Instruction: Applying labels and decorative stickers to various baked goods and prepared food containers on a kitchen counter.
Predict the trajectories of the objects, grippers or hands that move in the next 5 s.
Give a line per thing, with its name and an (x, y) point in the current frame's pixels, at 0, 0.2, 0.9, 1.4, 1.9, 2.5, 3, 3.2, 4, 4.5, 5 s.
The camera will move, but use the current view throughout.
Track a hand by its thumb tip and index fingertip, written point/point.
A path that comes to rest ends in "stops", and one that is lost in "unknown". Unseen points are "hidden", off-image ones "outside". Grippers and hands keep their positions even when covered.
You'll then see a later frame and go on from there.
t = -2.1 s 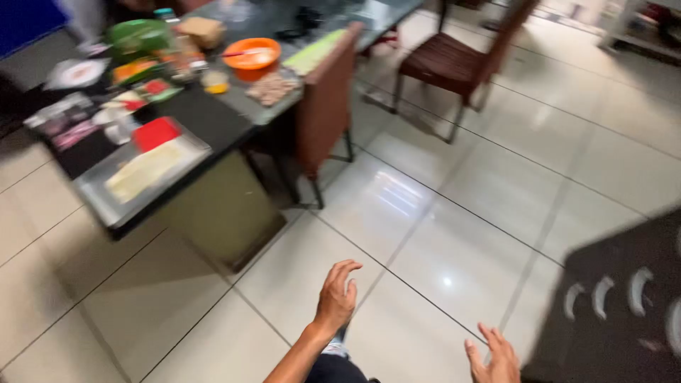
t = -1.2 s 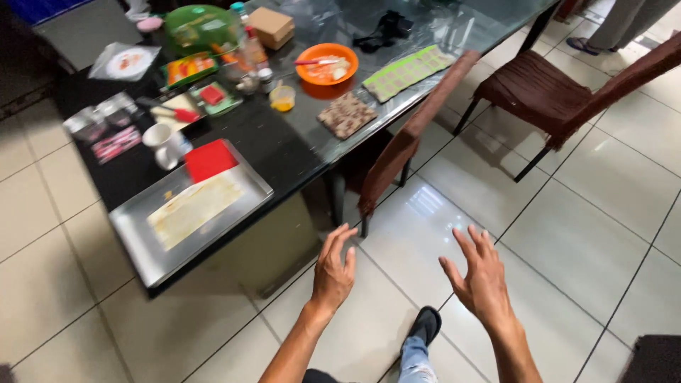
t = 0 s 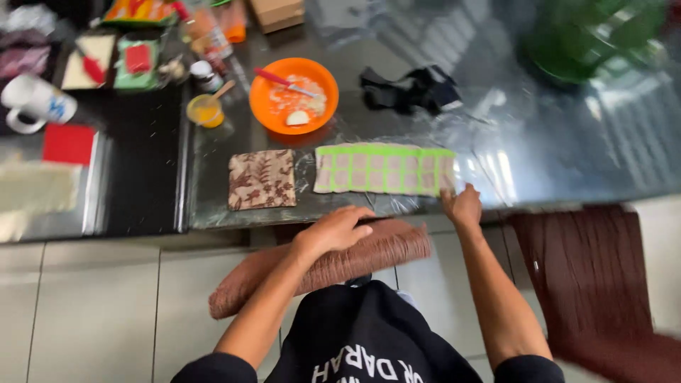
green checked cloth: (384, 170) (369, 165) (293, 162) (356, 166) (372, 135) (423, 184) (311, 157) (322, 149) (310, 200) (154, 151) (150, 105)
left hand: (369, 230)/(371, 214) (338, 220)/(336, 203) (333, 181)/(326, 170) (379, 199)/(374, 179) (395, 170)/(381, 143) (409, 225)/(438, 205) (329, 184)/(316, 159) (340, 176)/(329, 151) (301, 209)/(306, 203) (192, 167)/(172, 149) (194, 123)/(181, 105)
right hand: (442, 192)/(460, 185) (417, 180)/(430, 178) (372, 182)/(370, 175) (420, 186)/(418, 180) (487, 199)/(487, 194) (497, 204)/(497, 198) (472, 223)/(472, 216) (465, 229)/(465, 221) (395, 156)/(390, 151) (383, 160)/(381, 157) (391, 182)/(391, 178)

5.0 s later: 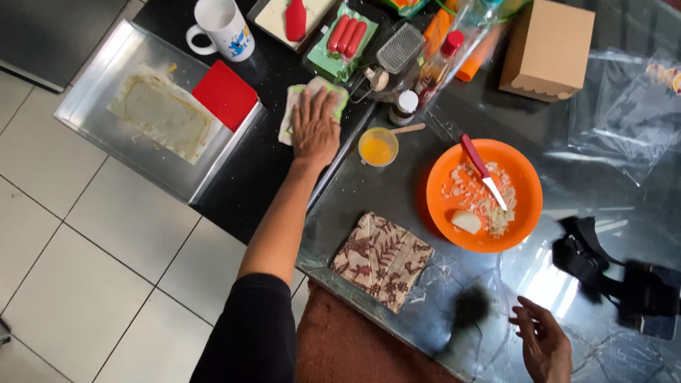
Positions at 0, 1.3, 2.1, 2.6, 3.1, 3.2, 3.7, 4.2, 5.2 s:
green checked cloth: (313, 110) (215, 361) (215, 361) (215, 361) (215, 361) (215, 361) (215, 361) hidden hidden
stack of clear plastic lids with stickers: (628, 115) (628, 115) (628, 115) (543, 232) (571, 298) (522, 341) outside outside hidden
left hand: (334, 120)/(331, 93) (595, 373)/(626, 340) (444, 211)/(434, 205) (503, 260)/(463, 227) outside/(442, 322) outside outside outside outside
right hand: (521, 310)/(520, 298) (587, 279)/(531, 260) (584, 245)/(561, 248) (602, 284)/(599, 261) outside/(613, 328) outside/(573, 345) outside outside outside

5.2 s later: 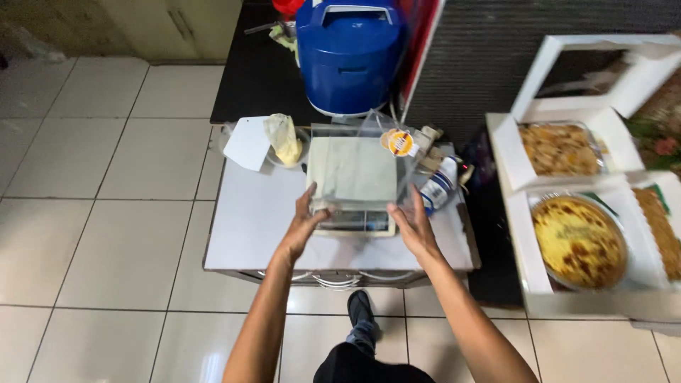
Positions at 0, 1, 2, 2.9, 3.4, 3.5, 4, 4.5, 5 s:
stack of clear plastic lids with stickers: (360, 168) (354, 141) (376, 123) stops
single clear plastic lid with orange sticker: hidden hidden (598, 210) (666, 210) (643, 211) (638, 210) (611, 205) stops
left hand: (331, 211)/(312, 182) (324, 182)/(314, 163) (527, 195)/(539, 180) (642, 157)/(625, 147) (603, 167)/(604, 153) (594, 168)/(599, 156) (583, 167)/(587, 152) (591, 165)/(594, 150) (582, 166)/(587, 154)
right hand: (391, 208)/(411, 186) (369, 160)/(376, 153) (651, 247)/(648, 220) outside outside (680, 265)/outside outside outside outside

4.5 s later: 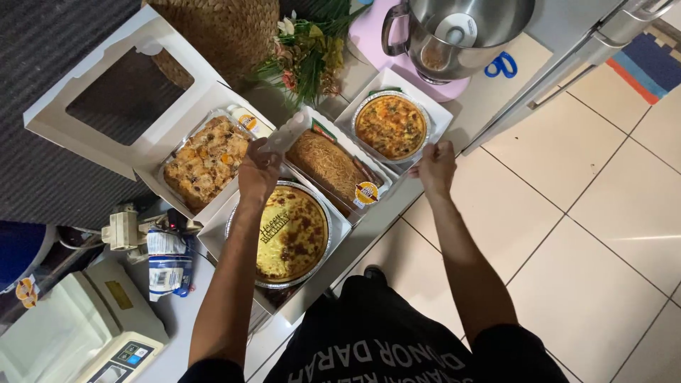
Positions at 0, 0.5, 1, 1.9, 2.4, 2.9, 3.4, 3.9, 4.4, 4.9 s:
single clear plastic lid with orange sticker: (325, 165) (327, 167) (334, 164) (337, 163) (332, 164) (334, 163) (337, 166) (333, 165) (336, 167) (339, 164)
left hand: (278, 157)/(269, 142) (278, 159)/(271, 147) (288, 149)/(274, 144) (286, 153)/(281, 145) (287, 156)/(272, 137) (292, 151)/(278, 136) (281, 149)/(275, 138) (262, 145)/(269, 139) stops
right hand: (429, 142)/(430, 149) (415, 187)/(409, 185) (397, 208)/(372, 222) (390, 201)/(390, 195) (379, 203)/(385, 195) (379, 196)/(387, 186) (376, 204)/(400, 188) (368, 206)/(402, 177) (364, 218)/(398, 189) (371, 214)/(402, 185)

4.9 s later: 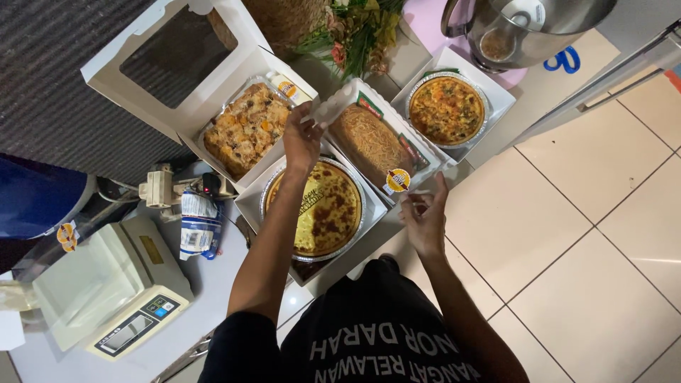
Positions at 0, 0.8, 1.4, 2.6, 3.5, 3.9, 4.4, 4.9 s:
left hand: (299, 113)/(307, 105) (330, 120)/(318, 99) (333, 89)/(328, 82) (339, 95)/(341, 81) (374, 96)/(374, 94) (377, 96)/(375, 98) (377, 96)/(376, 96) (389, 98)/(376, 104)
right hand: (405, 199)/(441, 174) (422, 178)/(437, 169) (425, 181)/(440, 169) (420, 180)/(441, 168) (419, 176)/(434, 160) (424, 174)/(434, 158) (424, 170)/(446, 153) (422, 172)/(435, 161)

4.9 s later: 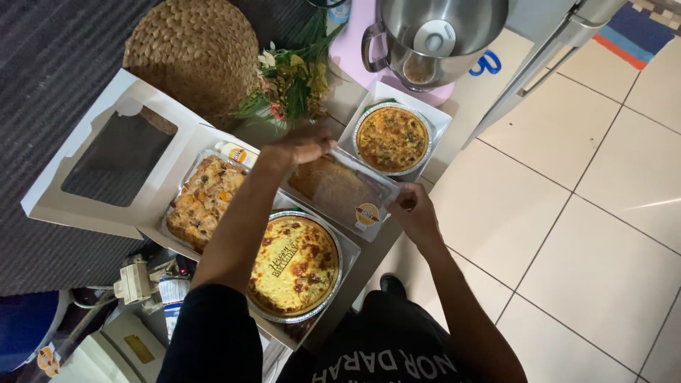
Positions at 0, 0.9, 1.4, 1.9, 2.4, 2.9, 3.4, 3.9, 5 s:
left hand: (336, 145)/(326, 152) (368, 161)/(356, 161) (372, 162)/(361, 160) (375, 162)/(361, 161) (375, 167)/(365, 161) (303, 149)/(302, 131) (294, 147)/(295, 130) (300, 218)/(294, 204) (329, 358)/(333, 366)
right hand: (387, 204)/(397, 190) (385, 202)/(395, 188) (386, 201)/(398, 188) (389, 201)/(402, 187) (386, 206)/(399, 192) (389, 232)/(409, 191) (377, 243)/(396, 198) (356, 192)/(354, 165) (359, 155)/(346, 149)

